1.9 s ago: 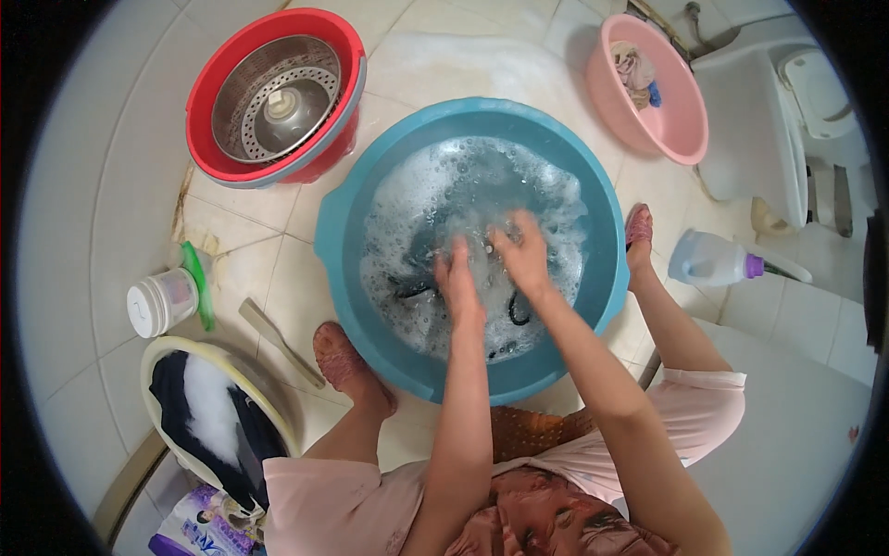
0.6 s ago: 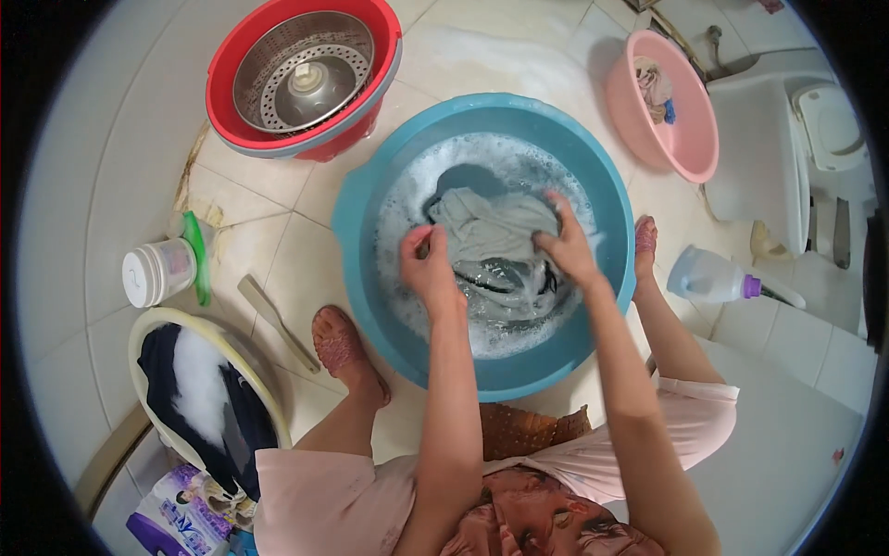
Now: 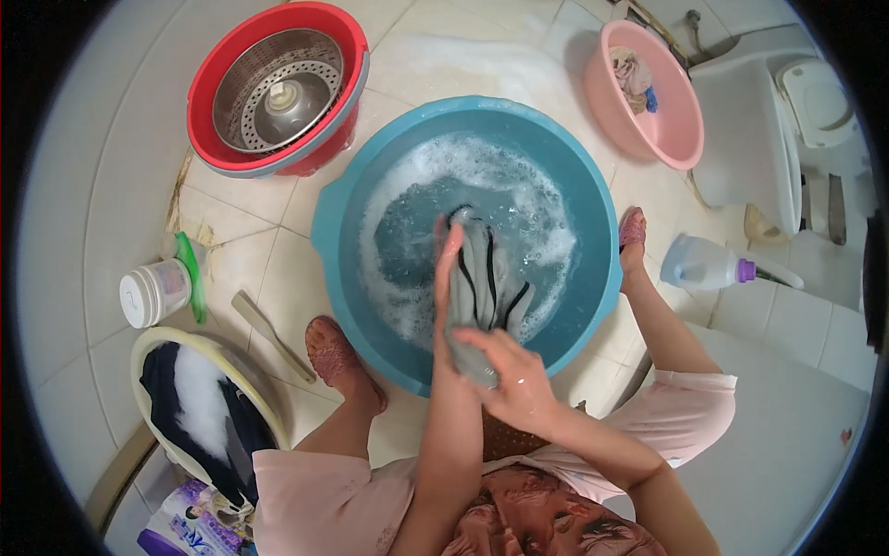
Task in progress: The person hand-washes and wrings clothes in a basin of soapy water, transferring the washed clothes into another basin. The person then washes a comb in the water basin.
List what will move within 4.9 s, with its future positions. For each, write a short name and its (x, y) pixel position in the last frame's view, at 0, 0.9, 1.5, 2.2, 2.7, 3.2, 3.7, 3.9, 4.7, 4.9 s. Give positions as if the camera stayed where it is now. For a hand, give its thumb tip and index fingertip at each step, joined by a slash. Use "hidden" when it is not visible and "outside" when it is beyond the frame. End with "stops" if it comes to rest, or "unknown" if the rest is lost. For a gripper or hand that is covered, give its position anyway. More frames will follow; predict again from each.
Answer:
gray garment with black trim: (479, 289) (605, 266) (474, 256) (442, 269) (476, 270) (464, 267) (496, 260) (514, 239) (467, 265) (452, 278)
left hand: (444, 235)/(478, 217) (508, 268)/(494, 256) (459, 246)/(421, 229) (407, 258)/(441, 250) (431, 235)/(400, 236) (450, 244)/(479, 244) (447, 235)/(475, 224) (481, 225)/(500, 206) (431, 236)/(456, 226) (436, 233)/(454, 228)
right hand: (471, 375)/(466, 335) (658, 338)/(648, 229) (489, 253)/(501, 217) (421, 296)/(440, 299) (498, 251)/(498, 231) (443, 304)/(457, 302) (537, 228)/(517, 240) (539, 237)/(514, 227) (487, 317)/(475, 284) (435, 356)/(442, 321)

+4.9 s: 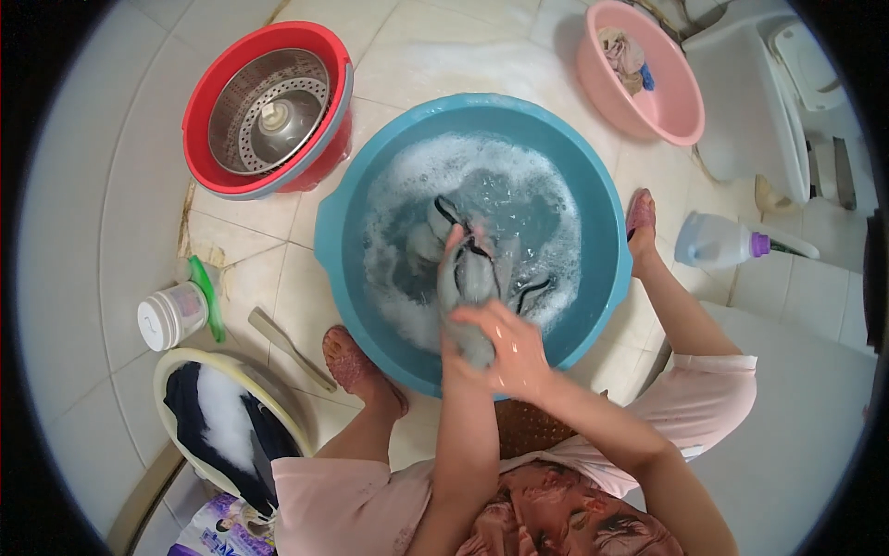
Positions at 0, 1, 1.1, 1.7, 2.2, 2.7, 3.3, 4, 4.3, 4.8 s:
gray garment with black trim: (469, 275) (497, 275) (480, 269) (525, 241) (528, 237) (512, 213) (518, 237) (486, 228) (487, 260) (506, 235)
left hand: (451, 233)/(469, 226) (470, 251)/(493, 230) (472, 253)/(487, 233) (553, 250)/(555, 234) (548, 312)/(531, 307) (491, 238)/(465, 229) (501, 228)/(507, 221) (466, 240)/(424, 225) (451, 225)/(493, 212) (479, 229)/(473, 223)
right hand: (456, 352)/(462, 317) (473, 345)/(486, 336) (469, 314)/(485, 312) (564, 167)/(535, 185) (585, 260)/(559, 200) (541, 239)/(548, 218) (523, 202)/(536, 203) (519, 249)/(509, 231) (497, 313)/(496, 268) (523, 188)/(537, 183)

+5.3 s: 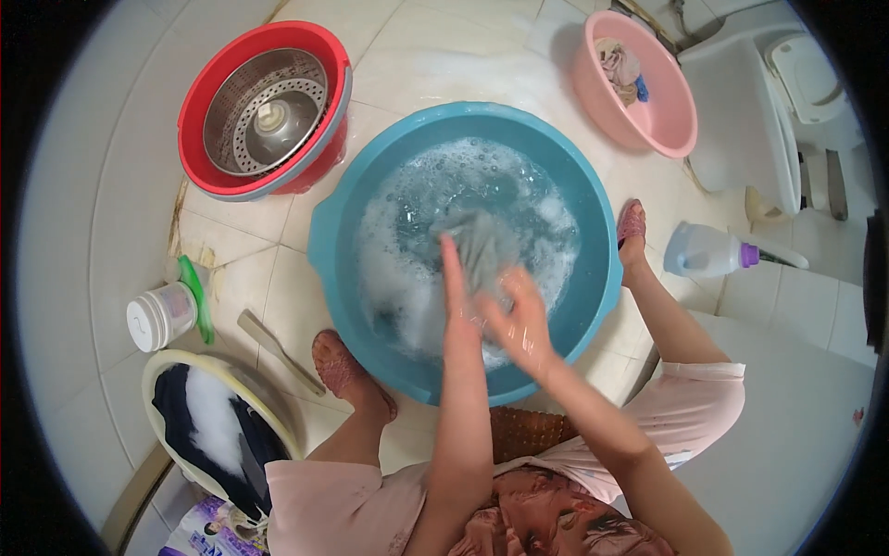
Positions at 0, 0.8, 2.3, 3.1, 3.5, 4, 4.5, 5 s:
gray garment with black trim: (479, 257) (474, 239) (486, 256) (469, 272) (484, 286) (542, 250) (528, 254) (508, 243)
left hand: (450, 240)/(479, 232) (440, 245)/(421, 215) (458, 251)/(465, 247) (425, 240)/(425, 241) (465, 242)/(490, 238) (573, 269)/(545, 223) (515, 204)/(490, 178) (468, 233)/(468, 230)
right hand: (485, 296)/(492, 282) (509, 252)/(508, 198) (490, 251)/(494, 233) (489, 250)/(497, 236) (466, 329)/(484, 321) (576, 244)/(564, 223) (585, 247)/(536, 255) (519, 253)/(523, 228)

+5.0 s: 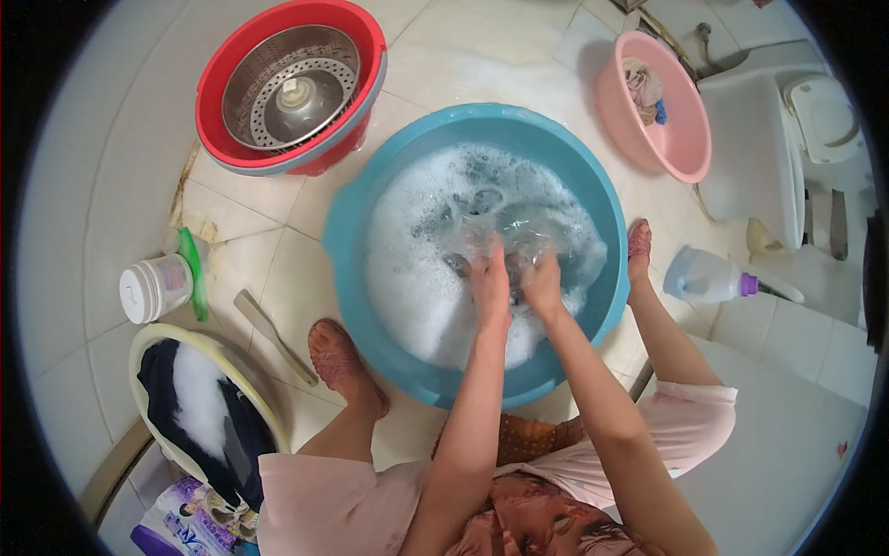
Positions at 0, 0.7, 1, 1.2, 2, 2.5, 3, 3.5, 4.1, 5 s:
gray garment with black trim: (511, 250) (506, 255) (488, 247) (481, 244) (521, 239) (484, 256) (495, 273) (450, 220) (495, 257) (520, 220)
left hand: (473, 236)/(472, 233) (477, 222)/(483, 218) (468, 248)/(434, 215) (459, 233)/(435, 219) (499, 199)/(505, 193) (462, 240)/(439, 220) (484, 239)/(515, 237) (455, 231)/(424, 199) (467, 230)/(501, 231) (540, 305)/(539, 283)
right hand: (521, 261)/(526, 237) (532, 211)/(517, 223) (506, 258)/(514, 223) (510, 258)/(513, 240) (547, 213)/(509, 209) (517, 266)/(510, 242) (455, 321)/(470, 304) (484, 250)/(478, 231) (470, 293)/(482, 293) (544, 251)/(541, 207)

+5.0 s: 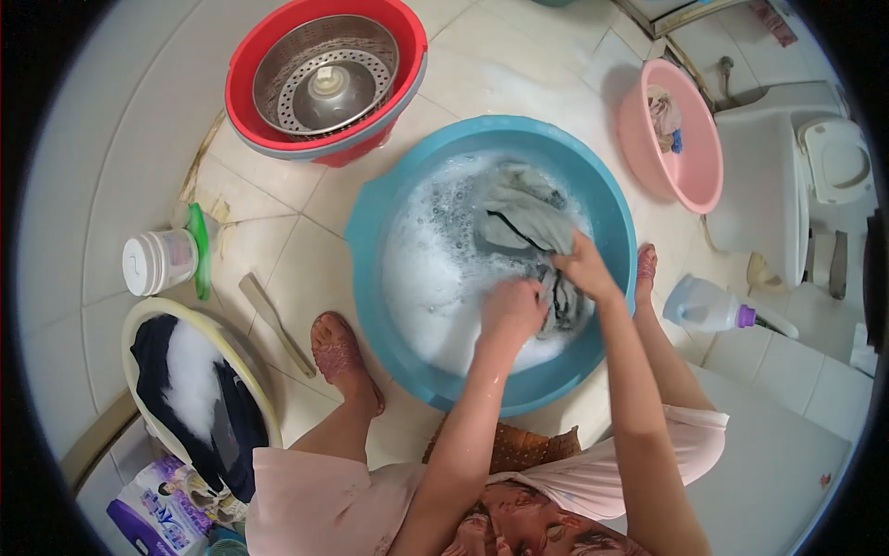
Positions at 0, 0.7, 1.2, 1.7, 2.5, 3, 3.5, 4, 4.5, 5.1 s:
gray garment with black trim: (528, 234) (505, 286) (520, 232) (516, 236) (498, 235) (516, 288) (547, 266) (503, 242) (506, 283) (504, 264)
left hand: (540, 319)/(540, 297) (505, 240)/(516, 241) (549, 240)/(519, 206) (504, 250)/(473, 225) (493, 237)/(465, 219) (492, 235)/(527, 231) (540, 220)/(535, 218) (483, 232)/(463, 221) (500, 242)/(520, 238) (500, 255)/(465, 227)
right hand: (549, 266)/(550, 222) (489, 360)/(496, 340) (544, 311)/(525, 272) (541, 270)/(538, 244) (541, 215)/(552, 206) (506, 334)/(519, 314) (544, 269)/(536, 260) (534, 278)/(528, 251) (481, 323)/(494, 312) (531, 271)/(532, 256)

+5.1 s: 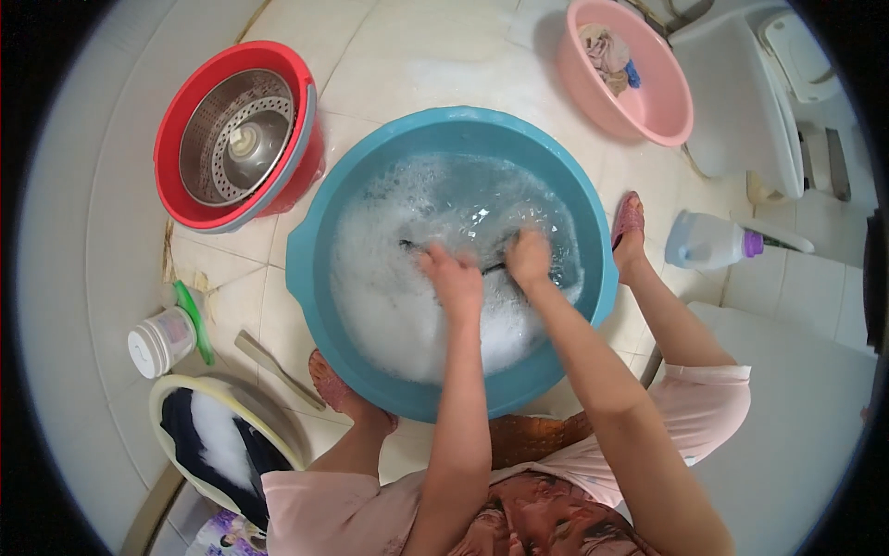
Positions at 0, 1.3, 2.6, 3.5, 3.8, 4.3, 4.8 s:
gray garment with black trim: (483, 254) (467, 248) (457, 248) (522, 242) (487, 217) (467, 213) (462, 260)
left hand: (473, 247)/(432, 228) (440, 245)/(405, 223) (409, 231)/(455, 213) (504, 264)/(517, 246) (527, 280)/(504, 249) (458, 244)/(454, 234) (436, 251)/(434, 238)
right hand: (514, 254)/(513, 238) (497, 273)/(479, 243) (459, 305)/(457, 276) (607, 288)/(551, 191) (514, 248)/(501, 190) (497, 267)/(491, 233) (442, 235)/(461, 226)

